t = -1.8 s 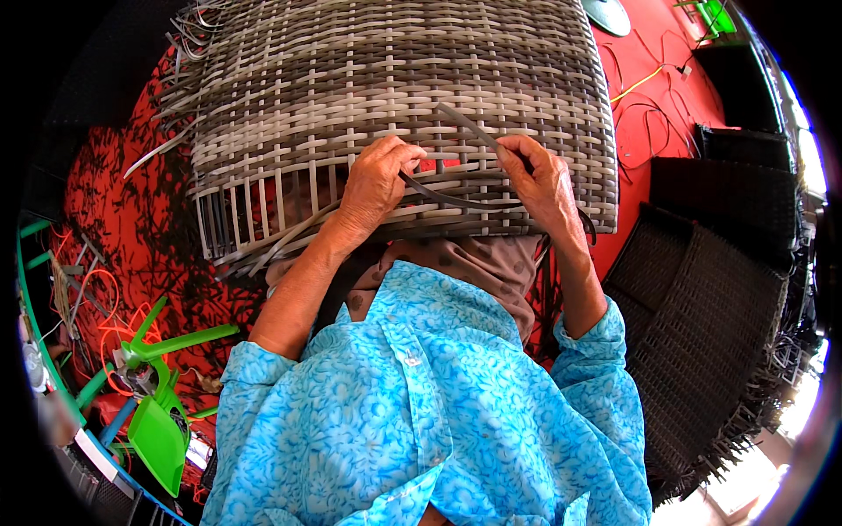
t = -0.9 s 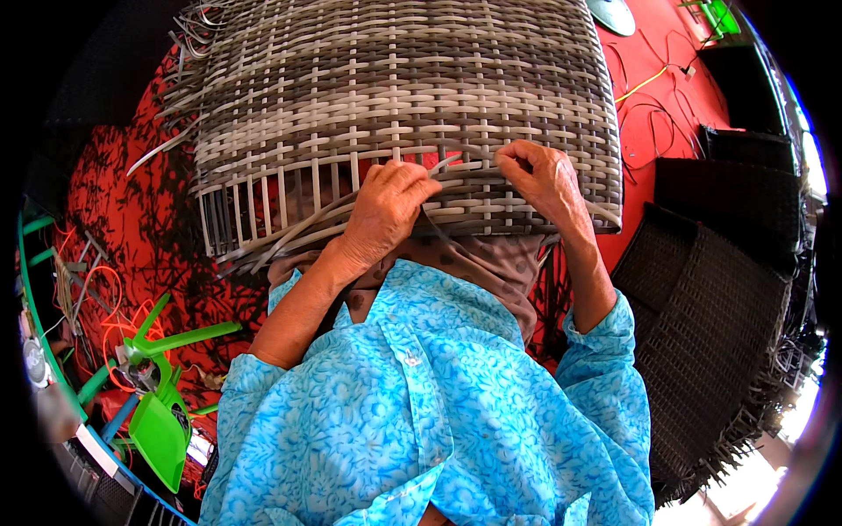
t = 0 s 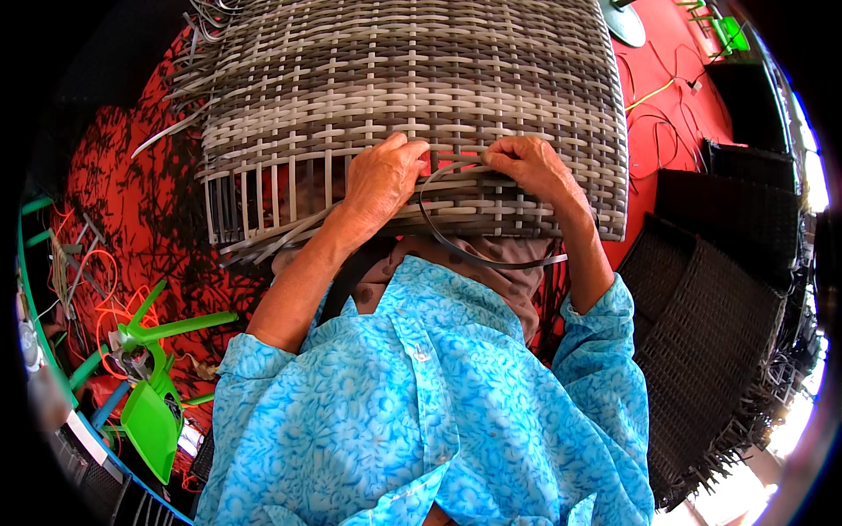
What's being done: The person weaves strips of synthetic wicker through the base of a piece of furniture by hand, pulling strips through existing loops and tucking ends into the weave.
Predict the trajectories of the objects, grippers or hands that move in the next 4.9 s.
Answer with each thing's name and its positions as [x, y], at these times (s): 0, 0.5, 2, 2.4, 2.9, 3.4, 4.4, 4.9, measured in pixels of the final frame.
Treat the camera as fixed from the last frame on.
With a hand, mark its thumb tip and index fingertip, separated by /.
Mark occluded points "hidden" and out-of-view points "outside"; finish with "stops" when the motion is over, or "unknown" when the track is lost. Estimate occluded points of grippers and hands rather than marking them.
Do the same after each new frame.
dark synthetic wicker strip: [454, 250] [451, 230] [427, 225] [411, 219] [410, 218] [400, 215] [398, 224] [390, 223]
left hand: [420, 162]/[425, 146] [432, 162]/[426, 154] [374, 151]/[376, 159] [349, 161]/[353, 161] [349, 166]/[355, 157] [328, 154]/[333, 157] [315, 161]/[318, 164] [310, 169]/[318, 166]
right hand: [491, 154]/[490, 156] [489, 152]/[491, 153] [403, 153]/[407, 140] [379, 153]/[390, 154] [378, 155]/[388, 157] [361, 148]/[361, 139] [367, 129]/[367, 131] [332, 155]/[340, 160]

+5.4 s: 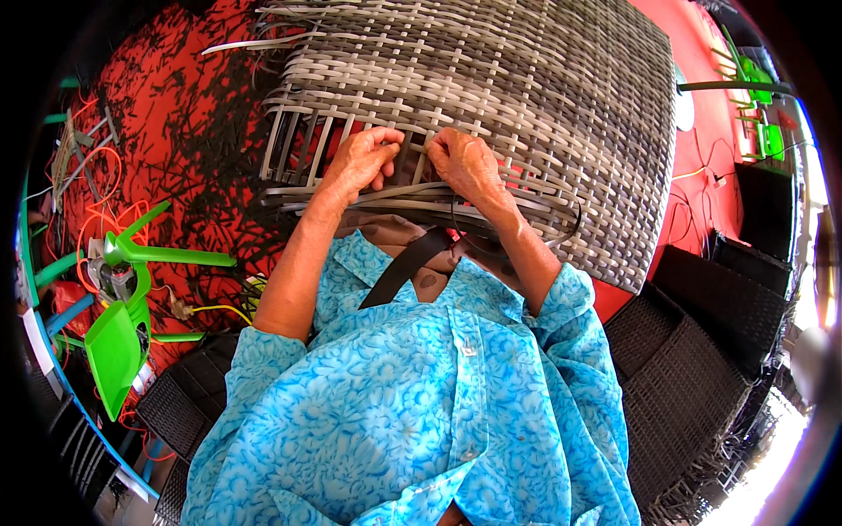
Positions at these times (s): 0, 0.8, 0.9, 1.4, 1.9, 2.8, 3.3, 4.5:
dark synthetic wicker strip: [455, 221] [453, 228] [452, 228] [552, 178] [569, 160] [491, 161] [487, 156] [474, 161]
left hand: [397, 143]/[403, 142] [397, 143]/[403, 138] [398, 142]/[403, 140] [383, 127]/[383, 132] [374, 125]/[374, 132] [357, 132]/[364, 131] [359, 137]/[372, 130] [325, 127]/[331, 124]
right hand: [429, 140]/[438, 145] [424, 142]/[431, 143] [422, 150]/[430, 146] [577, 155]/[573, 142] [612, 133]/[616, 119] [390, 137]/[397, 142] [382, 133]/[394, 134] [354, 123]/[361, 133]

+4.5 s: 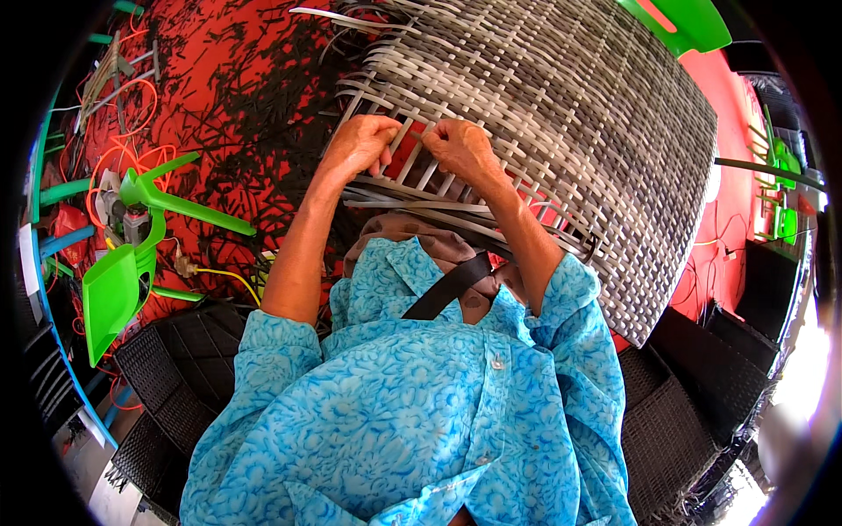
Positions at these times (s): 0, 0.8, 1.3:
dark synthetic wicker strip: [529, 197] [502, 171] [495, 170]
left hand: [396, 126]/[399, 124] [369, 90]/[370, 98] [366, 113]/[371, 106]
right hand: [426, 131]/[427, 141] [398, 113]/[400, 113] [388, 114]/[395, 125]

